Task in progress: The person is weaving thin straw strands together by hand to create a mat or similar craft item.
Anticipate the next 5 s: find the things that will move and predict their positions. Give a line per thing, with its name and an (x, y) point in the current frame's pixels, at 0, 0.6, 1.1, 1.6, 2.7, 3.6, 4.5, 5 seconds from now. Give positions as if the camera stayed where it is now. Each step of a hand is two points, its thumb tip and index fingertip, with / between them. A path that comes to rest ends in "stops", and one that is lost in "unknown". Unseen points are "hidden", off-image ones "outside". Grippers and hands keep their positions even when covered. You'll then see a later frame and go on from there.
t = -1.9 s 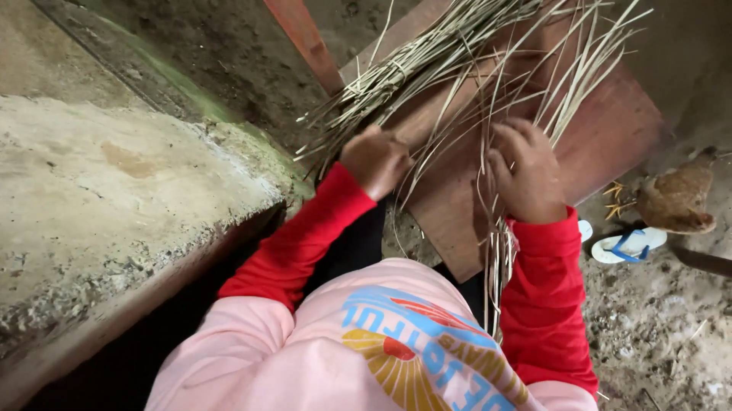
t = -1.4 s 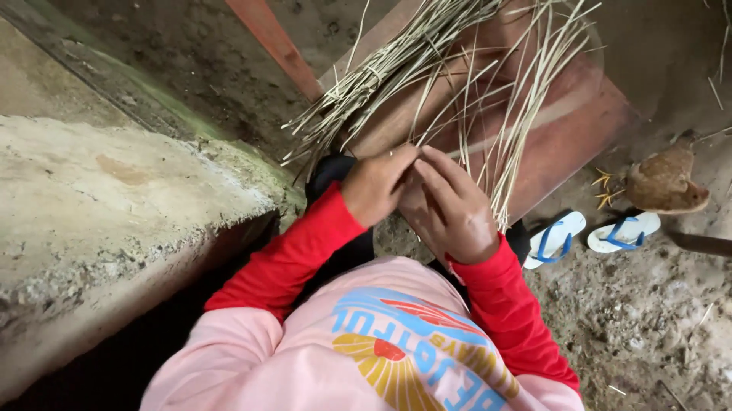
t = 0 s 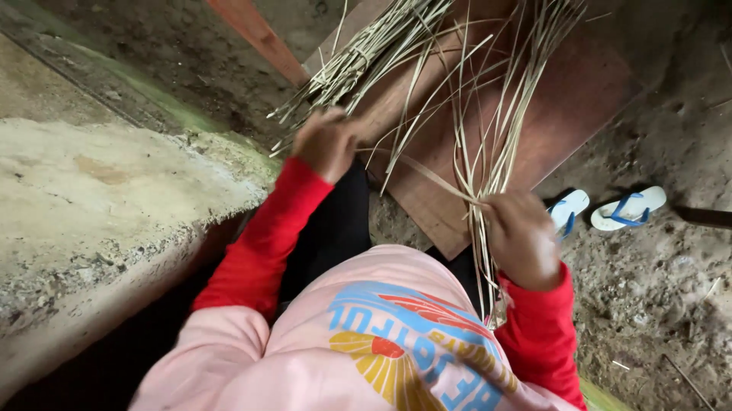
single straw strand: (435, 179) (484, 161) (581, 162) (554, 131) (696, 123) (685, 109) (473, 258) (450, 199)
left hand: (356, 136)/(359, 134) (410, 118)/(415, 118) (390, 100)/(399, 103) (463, 14)/(456, 18) (370, 54)/(377, 48) (361, 73)/(370, 64) (485, 195)/(497, 199) (422, 115)/(406, 64)
right hand: (480, 204)/(482, 204) (541, 214)/(539, 215) (577, 212)/(586, 189) (569, 213)/(571, 198) (599, 138)/(587, 171) outside (475, 222)/(471, 217) (484, 300)/(488, 304)

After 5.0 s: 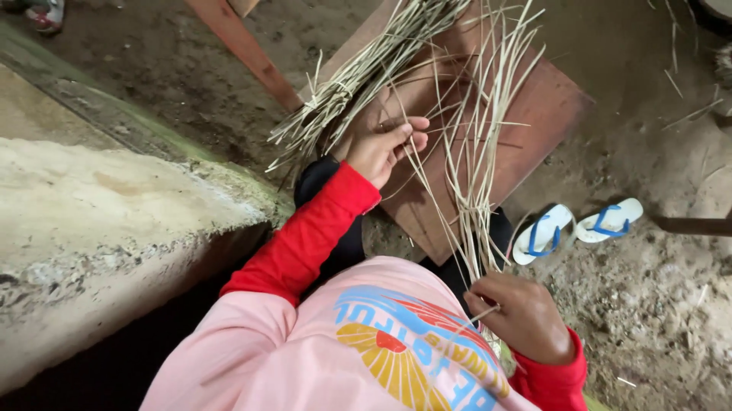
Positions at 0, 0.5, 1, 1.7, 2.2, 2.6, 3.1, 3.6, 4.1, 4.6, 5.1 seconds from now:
single straw strand: (435, 205) (426, 187) (427, 238) (485, 208) (442, 217) (460, 186) (486, 222) (508, 226) (481, 213) (487, 230) (439, 225)
left hand: (405, 131)/(388, 89) (384, 119)/(369, 60) (464, 257)/(453, 261) (420, 195)/(426, 190) (470, 239)/(469, 234) (390, 135)/(390, 137) (495, 228)/(497, 229) (475, 220)/(471, 223) (456, 191)/(457, 192) (478, 227)/(472, 228) (488, 301)/(481, 285)
right hand: (473, 299)/(477, 303) (490, 252)/(487, 246) (477, 256)/(467, 251) (601, 268)/(608, 253) (479, 246)/(476, 239) (527, 255)/(525, 253) (488, 243)/(487, 239) (546, 266)/(547, 263) (603, 409)/outside (473, 392)/(473, 398) (470, 289)/(466, 276)

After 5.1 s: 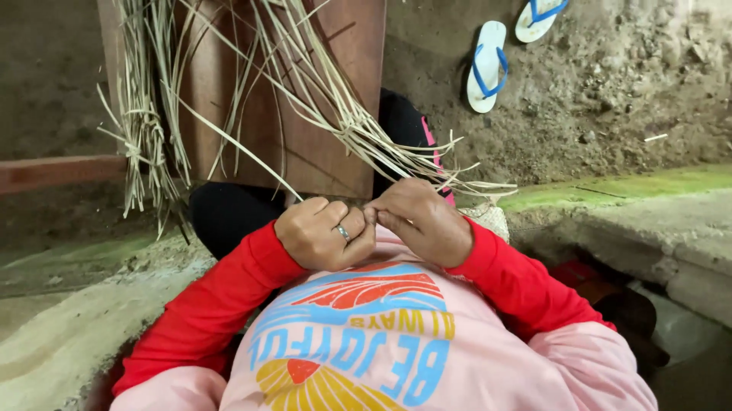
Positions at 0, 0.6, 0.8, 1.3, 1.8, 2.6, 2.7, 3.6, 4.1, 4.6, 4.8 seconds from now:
straw bunch being woven: (349, 114) (349, 114) (349, 114) (349, 114) (349, 114) (365, 136) (366, 137) (368, 145) (361, 140) stops
single straw strand: (292, 192) (354, 183) (343, 182) (370, 206) (290, 181) (354, 172) (353, 173) (351, 185) (354, 153) (356, 145) (359, 144)
left hand: (378, 227)/(369, 214) (317, 188)/(320, 207) (309, 192)/(313, 198) (360, 219)/(358, 213) (376, 209)/(366, 197) (352, 155)/(345, 142) (357, 153)/(348, 141) (360, 153)/(348, 153) (356, 151)/(347, 155) (352, 151)/(343, 156) (364, 144)/(340, 158)
right hand: (377, 218)/(368, 208) (517, 104)/(513, 104) (573, 95)/(568, 106) (395, 177)/(386, 182) (390, 197)/(378, 197) (375, 163)/(371, 162) (373, 164)/(369, 162) (379, 175)/(372, 176) (367, 148)/(364, 145) (370, 141)/(369, 137) (369, 141)/(368, 137)

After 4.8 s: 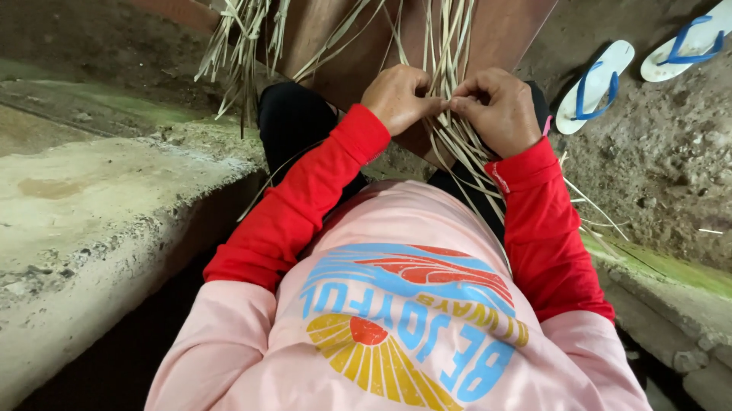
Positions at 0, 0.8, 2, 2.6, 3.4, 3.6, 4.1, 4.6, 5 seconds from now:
straw bunch being woven: (444, 105) (439, 109) (429, 109) (433, 108) (439, 110) stops
single straw strand: (444, 104) (424, 111) (423, 108) (402, 76) (438, 108) (438, 109) hidden hidden hidden
left hand: (447, 105)/(415, 110) (416, 110)/(417, 100) (416, 111)/(419, 109) (423, 111)/(418, 110) (425, 108)/(427, 109) (428, 110)/(429, 108) stops
right hand: (458, 105)/(460, 100) (458, 107)/(464, 104) (433, 107)/(435, 106) (431, 106)/(432, 109) (454, 112)/(456, 107) (449, 110)/(451, 108) (441, 118)/(443, 118) (447, 108)/(452, 106) (447, 104)/(454, 100)

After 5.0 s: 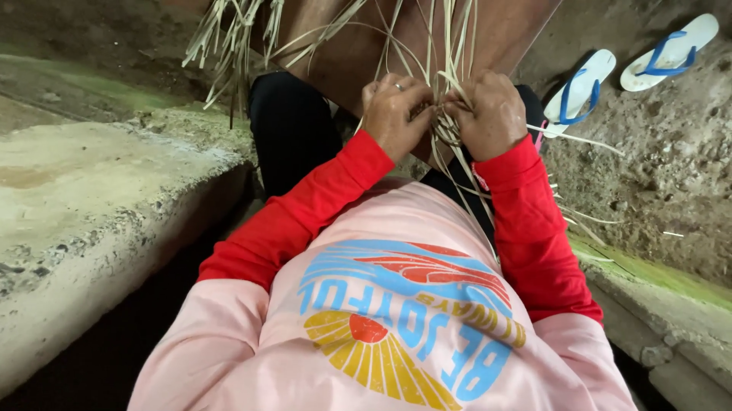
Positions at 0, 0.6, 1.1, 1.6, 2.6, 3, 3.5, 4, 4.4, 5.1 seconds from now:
left hand: (433, 110)/(430, 103) (436, 110)/(429, 112) (438, 109)/(437, 108) (440, 108)/(438, 104) (444, 112)/(440, 104) (443, 113)/(438, 104) (444, 109)/(444, 102) (447, 104)/(445, 106) (445, 104)/(448, 101) (446, 110)/(449, 103)
right hand: (451, 104)/(458, 100) (448, 106)/(447, 106) (452, 108)/(456, 112) (451, 122)/(463, 123) (462, 99)/(464, 93) (453, 103)/(454, 90) (459, 82)/(461, 93) (461, 115)/(463, 109) (477, 101)/(483, 98) (472, 115)/(476, 99)

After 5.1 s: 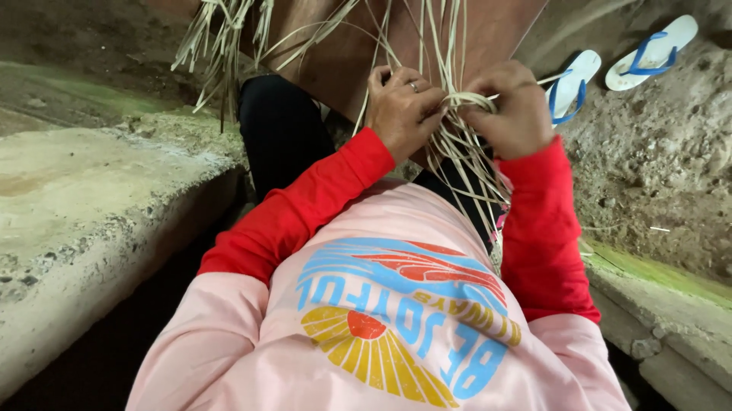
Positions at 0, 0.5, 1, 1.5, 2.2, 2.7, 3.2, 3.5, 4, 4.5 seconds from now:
right hand: (466, 115)/(470, 100) (461, 102)/(471, 100) (458, 100)/(461, 89) (459, 121)/(459, 107) (465, 111)/(464, 105) (466, 112)/(467, 98) (460, 107)/(464, 90) (463, 105)/(463, 90) (459, 123)/(461, 99) (473, 96)/(472, 87)

